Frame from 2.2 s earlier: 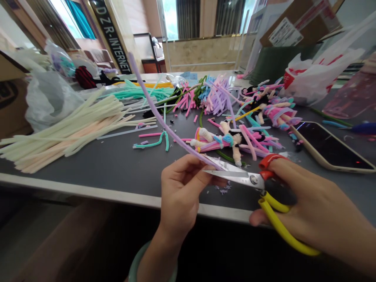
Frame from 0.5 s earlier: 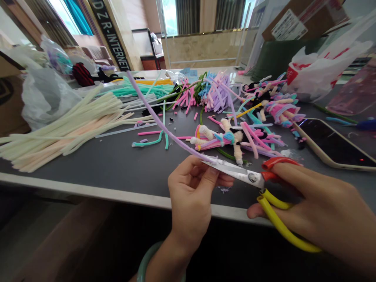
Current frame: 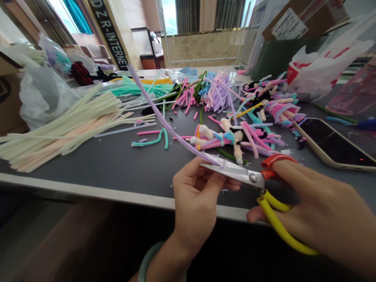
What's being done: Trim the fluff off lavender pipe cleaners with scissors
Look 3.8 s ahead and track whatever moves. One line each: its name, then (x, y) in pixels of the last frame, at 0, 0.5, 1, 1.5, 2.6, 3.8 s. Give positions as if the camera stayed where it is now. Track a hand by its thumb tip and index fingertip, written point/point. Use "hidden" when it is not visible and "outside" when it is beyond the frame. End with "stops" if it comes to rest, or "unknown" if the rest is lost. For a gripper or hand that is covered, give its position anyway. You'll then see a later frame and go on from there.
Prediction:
lavender pipe cleaner: (164, 124) (164, 118) (172, 117) (172, 122) (163, 127) (175, 136)
left hand: (234, 168)/(232, 168) (232, 167)/(232, 170) (233, 164)/(231, 164) (223, 159)/(217, 160) (225, 167)/(224, 166) (232, 168)/(227, 166)
right hand: (249, 213)/(265, 184) (251, 216)/(262, 178) (251, 209)/(265, 177) (253, 207)/(274, 188) (251, 213)/(264, 175) (253, 209)/(265, 183)

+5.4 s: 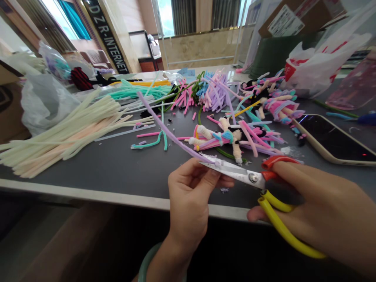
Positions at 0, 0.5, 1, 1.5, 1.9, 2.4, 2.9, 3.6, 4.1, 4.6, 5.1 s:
lavender pipe cleaner: (172, 137) (164, 129) (161, 130) (168, 129) (177, 129) (183, 134) (181, 135) (182, 141) (182, 142) (183, 144) (180, 141)
left hand: (228, 166)/(224, 166) (223, 166)/(224, 166) (235, 174)/(240, 180) (237, 172)/(241, 181) (236, 173)/(234, 173) (225, 165)/(223, 164) (226, 168)/(221, 167) (232, 168)/(227, 171) (235, 169)/(229, 169) (232, 168)/(230, 170) (230, 169)/(229, 170)
right hand: (249, 212)/(267, 184) (252, 214)/(263, 174) (252, 218)/(263, 175) (252, 221)/(262, 176) (250, 218)/(263, 178) (251, 214)/(260, 175) (248, 215)/(262, 175) (245, 205)/(259, 172) (249, 209)/(259, 173) (250, 212)/(264, 183) (252, 199)/(260, 172)

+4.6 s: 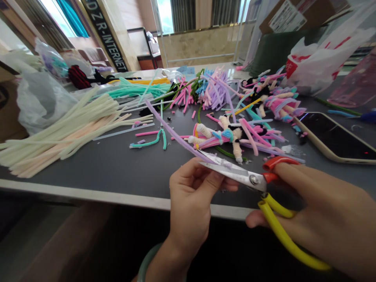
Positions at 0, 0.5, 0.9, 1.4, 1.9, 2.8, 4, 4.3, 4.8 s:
left hand: (233, 168)/(230, 170) (230, 168)/(229, 169) (230, 167)/(231, 171) (232, 168)/(229, 169) (233, 168)/(229, 169) (221, 170)/(218, 166) (222, 167)/(220, 168) stops
right hand: (251, 213)/(265, 183) (252, 199)/(261, 171) (254, 200)/(261, 174) (246, 220)/(261, 183) (257, 199)/(267, 183) (251, 201)/(262, 177) (249, 221)/(262, 182) (247, 220)/(261, 181) (249, 219)/(263, 185)

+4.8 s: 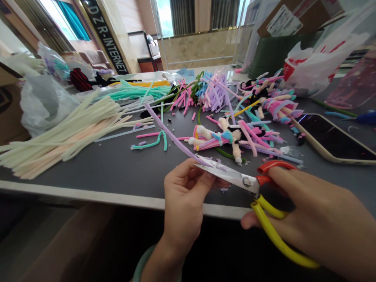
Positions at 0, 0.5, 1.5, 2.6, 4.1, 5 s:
lavender pipe cleaner: (180, 145) (178, 147) (181, 147) (185, 146) (187, 148) (187, 150)
left hand: (220, 166)/(220, 167) (227, 172)/(226, 173) (228, 170)/(226, 172) (225, 170)/(226, 170) (234, 176)/(236, 176) (238, 177)/(240, 181)
right hand: (248, 218)/(261, 185) (248, 212)/(260, 185) (249, 199)/(263, 188) (244, 211)/(261, 189) (254, 198)/(263, 190) (242, 211)/(256, 185)

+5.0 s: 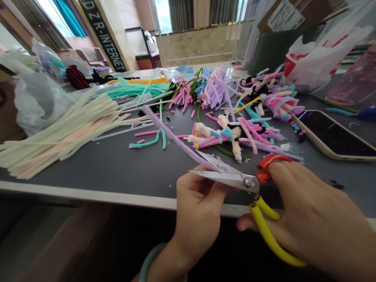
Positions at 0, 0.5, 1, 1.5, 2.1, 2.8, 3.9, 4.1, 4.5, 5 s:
lavender pipe cleaner: (186, 148) (186, 152) (188, 152) (191, 151) (198, 147) (196, 151) (198, 150) (198, 151) (196, 152) (192, 155)
left hand: (238, 175)/(240, 178) (240, 175)/(246, 180) (238, 174)/(244, 182) (236, 175)/(244, 182) (224, 165)/(226, 166) (228, 172)/(230, 171) (230, 172)/(229, 174) (230, 173)/(230, 173) (227, 173)/(227, 175) (219, 173)/(219, 173)
right hand: (243, 209)/(256, 183) (246, 202)/(259, 177) (244, 209)/(261, 184) (244, 198)/(258, 183) (242, 211)/(259, 177) (243, 199)/(259, 181) (238, 215)/(260, 188) (237, 214)/(262, 190) (237, 211)/(257, 186) (237, 213)/(255, 179)

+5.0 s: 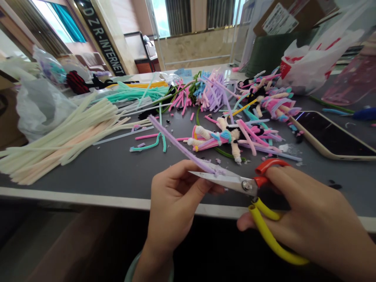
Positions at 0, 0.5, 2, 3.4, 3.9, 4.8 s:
lavender pipe cleaner: (193, 158) (191, 163) (198, 172) (200, 166) (198, 168) (203, 173)
left hand: (219, 176)/(219, 176) (213, 181)/(212, 178) (233, 185)/(222, 180) (223, 175)/(218, 172) (222, 176)/(210, 169) (226, 178)/(218, 178)
right hand: (237, 215)/(255, 181) (239, 206)/(258, 193) (246, 203)/(254, 182) (243, 205)/(258, 182) (245, 208)/(261, 187) (245, 208)/(258, 184)

